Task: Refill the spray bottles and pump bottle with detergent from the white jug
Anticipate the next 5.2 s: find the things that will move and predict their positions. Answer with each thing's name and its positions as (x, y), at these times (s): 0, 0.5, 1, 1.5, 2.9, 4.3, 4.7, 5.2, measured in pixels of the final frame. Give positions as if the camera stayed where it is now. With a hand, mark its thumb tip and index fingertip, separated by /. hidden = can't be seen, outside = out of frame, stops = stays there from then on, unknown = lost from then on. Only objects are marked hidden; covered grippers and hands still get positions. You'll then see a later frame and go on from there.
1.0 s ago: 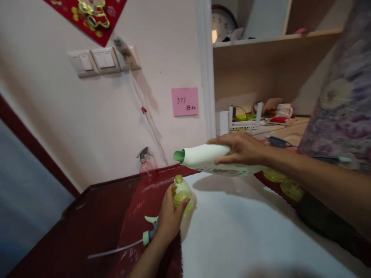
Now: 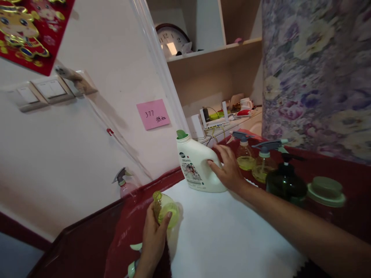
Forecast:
yellow spray bottle: (166, 211) (190, 217) (204, 225) stops
grey and green spray head with tube: (136, 260) (136, 260) (136, 260) (144, 257) (170, 192) (182, 197) (183, 196) (185, 199)
left hand: (168, 209)/(158, 200) (191, 219)/(176, 202) (206, 238)/(190, 206) (137, 270)/(144, 262) (181, 197)/(177, 189) (190, 207)/(189, 201) (197, 204)/(190, 192) (192, 204)/(185, 197)
right hand: (209, 162)/(210, 146) (207, 235)/(198, 190) (213, 251)/(195, 211) (212, 251)/(196, 208) (214, 253)/(196, 210) (214, 253)/(196, 211) (215, 251)/(196, 211) (215, 251)/(196, 214)

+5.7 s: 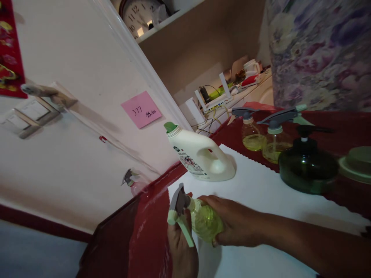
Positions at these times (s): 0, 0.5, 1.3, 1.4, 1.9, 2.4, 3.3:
grey and green spray head with tube: (179, 205) (176, 203) (178, 199) stops
left hand: (186, 208)/(183, 199) (185, 206)/(181, 197) (183, 208)/(183, 197) (183, 208)/(183, 197) (182, 209)/(179, 198) (190, 206)/(178, 192) (184, 207)/(179, 197)
right hand: (218, 248)/(196, 207) (218, 247)/(196, 206) (217, 245)/(194, 206) (216, 245)/(193, 198) (200, 216)/(174, 198) (197, 205)/(177, 201) (200, 201)/(179, 198)

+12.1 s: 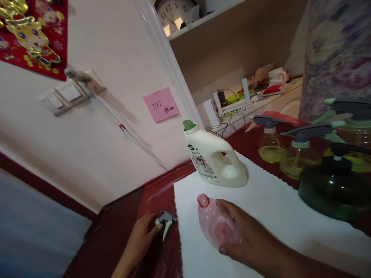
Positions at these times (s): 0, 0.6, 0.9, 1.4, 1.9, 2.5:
white detergent jug: (213, 159) (213, 159) (213, 159) (211, 165) (208, 169) (206, 174)
pink spray bottle: (219, 223) (212, 222) (192, 211) (193, 209) (193, 208) (190, 207)
left hand: (161, 221)/(161, 214) (217, 241)/(201, 199) (197, 215)/(182, 192) (197, 220)/(183, 195) (198, 223)/(184, 196) (196, 220)/(181, 196)
right hand: (225, 245)/(216, 201) (223, 249)/(214, 202) (226, 212)/(221, 187) (218, 155)/(222, 151) (208, 156)/(220, 156) (200, 161)/(216, 146)

